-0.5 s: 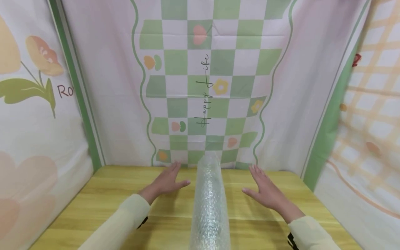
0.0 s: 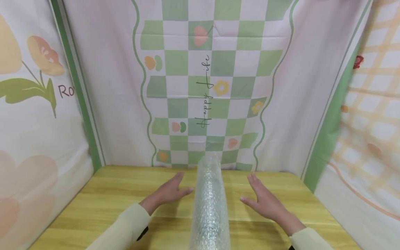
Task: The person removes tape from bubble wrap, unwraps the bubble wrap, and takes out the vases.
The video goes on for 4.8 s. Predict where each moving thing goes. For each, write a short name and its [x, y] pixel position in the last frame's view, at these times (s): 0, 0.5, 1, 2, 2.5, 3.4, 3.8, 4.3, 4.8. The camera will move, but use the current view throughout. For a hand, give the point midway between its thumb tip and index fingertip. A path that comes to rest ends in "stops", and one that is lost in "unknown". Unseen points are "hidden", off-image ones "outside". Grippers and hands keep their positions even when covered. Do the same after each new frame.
left hand: [195, 179] [199, 186] [202, 191] [209, 194] [213, 193] stops
right hand: [253, 186] [251, 191] [247, 197] [237, 209] [234, 212] [229, 213] [228, 216] stops

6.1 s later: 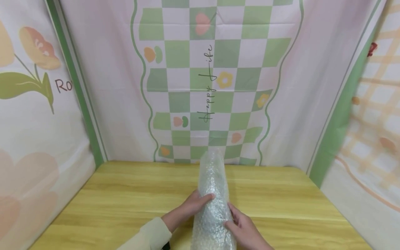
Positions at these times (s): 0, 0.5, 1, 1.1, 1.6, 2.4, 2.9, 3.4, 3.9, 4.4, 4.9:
right hand: [234, 212] [235, 211] [237, 209] [238, 209] [239, 210] [239, 209] [239, 195] [236, 190] [233, 190] [233, 193] [234, 194]

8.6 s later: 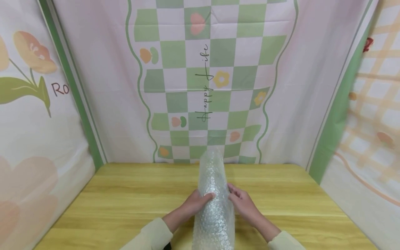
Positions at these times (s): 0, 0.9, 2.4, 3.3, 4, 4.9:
right hand: [236, 190] [236, 191] [235, 177] stops

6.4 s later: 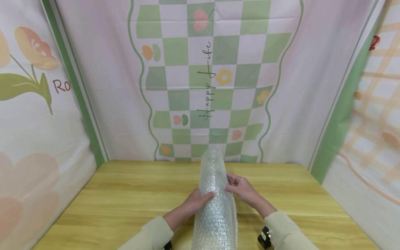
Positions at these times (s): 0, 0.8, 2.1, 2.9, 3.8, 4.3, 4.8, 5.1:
right hand: [234, 179] [234, 178] [235, 179] [236, 175] [231, 167] stops

